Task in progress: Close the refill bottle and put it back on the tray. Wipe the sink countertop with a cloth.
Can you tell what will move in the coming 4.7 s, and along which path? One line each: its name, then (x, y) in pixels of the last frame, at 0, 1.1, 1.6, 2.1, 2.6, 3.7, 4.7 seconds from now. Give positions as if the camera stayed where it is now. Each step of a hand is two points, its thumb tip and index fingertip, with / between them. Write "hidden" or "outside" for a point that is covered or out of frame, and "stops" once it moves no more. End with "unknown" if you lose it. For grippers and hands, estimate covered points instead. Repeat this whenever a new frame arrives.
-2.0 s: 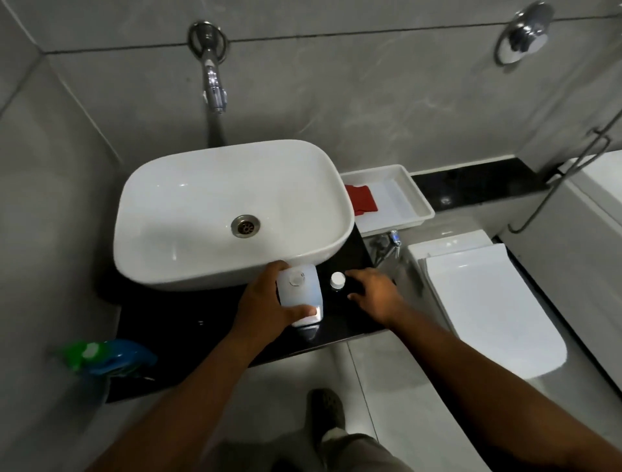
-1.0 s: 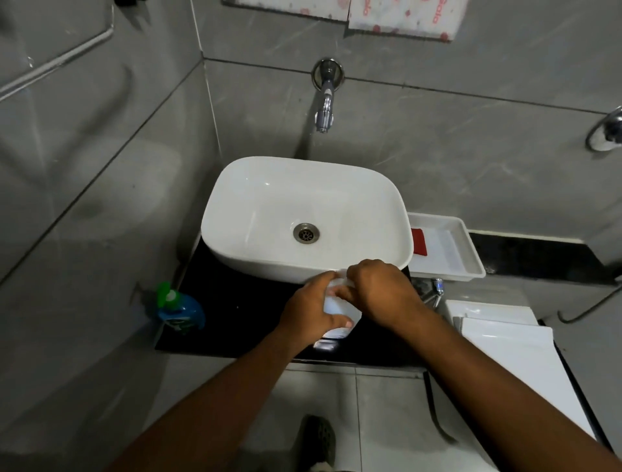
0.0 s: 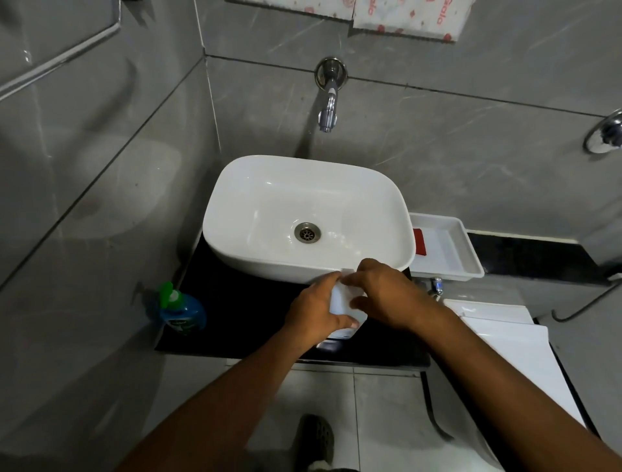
translucent refill bottle: (345, 307) (445, 309) (485, 258) (455, 222) stops
white bottle cap: hidden (497, 292) (519, 239) (473, 205) stops
red cloth: (420, 241) (420, 241) (420, 241) (420, 241) (420, 241) (433, 268) (382, 334)
left hand: (360, 323)/(342, 272) (389, 357)/(391, 318) (449, 290)/(434, 252) (453, 276)/(417, 244) (450, 274)/(416, 245) (431, 302)/(407, 273) (277, 336)/(254, 315)
right hand: (347, 302)/(337, 277) (458, 298)/(492, 284) (493, 249)/(513, 232) (457, 217)/(468, 203) (418, 231)/(426, 208) (444, 279)/(437, 259) (372, 347)/(375, 321)

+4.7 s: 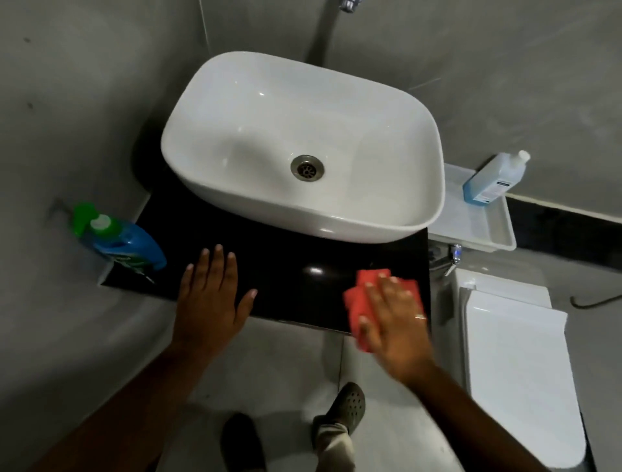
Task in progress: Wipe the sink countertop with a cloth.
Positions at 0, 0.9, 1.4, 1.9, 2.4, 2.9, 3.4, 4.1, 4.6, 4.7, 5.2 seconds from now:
red cloth: (379, 303) (404, 267) (403, 283) (406, 297) (320, 300) (331, 279) (308, 268) (277, 273) (220, 257) (269, 267) (202, 281)
left hand: (250, 289)/(228, 259) (250, 289)/(228, 258) (251, 288)/(228, 257) (250, 288)/(228, 257) (249, 289)/(228, 258) (251, 291)/(230, 258) (336, 308)/(334, 271) (315, 299)/(302, 263) (261, 268)/(242, 240) (304, 289)/(292, 253) (242, 293)/(220, 263)
right hand: (364, 317)/(373, 286) (375, 255)/(405, 243) (385, 282)/(410, 263) (391, 306)/(410, 277) (297, 316)/(313, 277) (302, 271)/(338, 256) (366, 302)/(383, 274) (358, 301)/(379, 273) stops

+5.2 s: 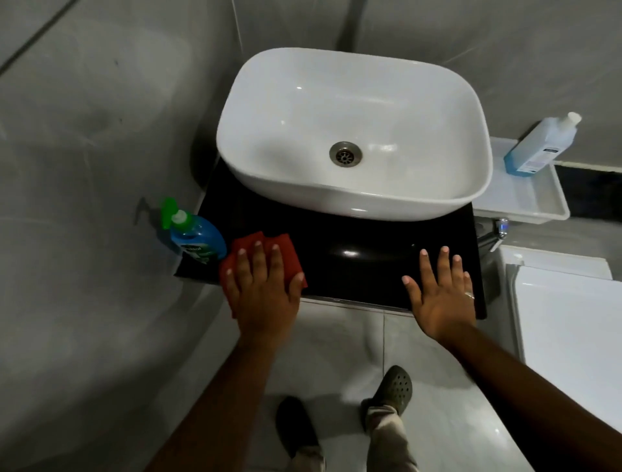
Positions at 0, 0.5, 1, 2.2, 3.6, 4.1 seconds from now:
red cloth: (260, 267) (327, 256) (343, 251) (429, 261) (522, 159) (470, 169)
left hand: (298, 275)/(274, 250) (347, 284)/(343, 250) (382, 272)/(364, 236) (302, 259)/(284, 246) (514, 223)/(491, 181) (500, 220)/(484, 181)
right hand: (408, 277)/(426, 253) (411, 278)/(427, 251) (411, 277)/(429, 250) (388, 264)/(415, 235) (531, 159)/(523, 152) (449, 174)/(455, 156)

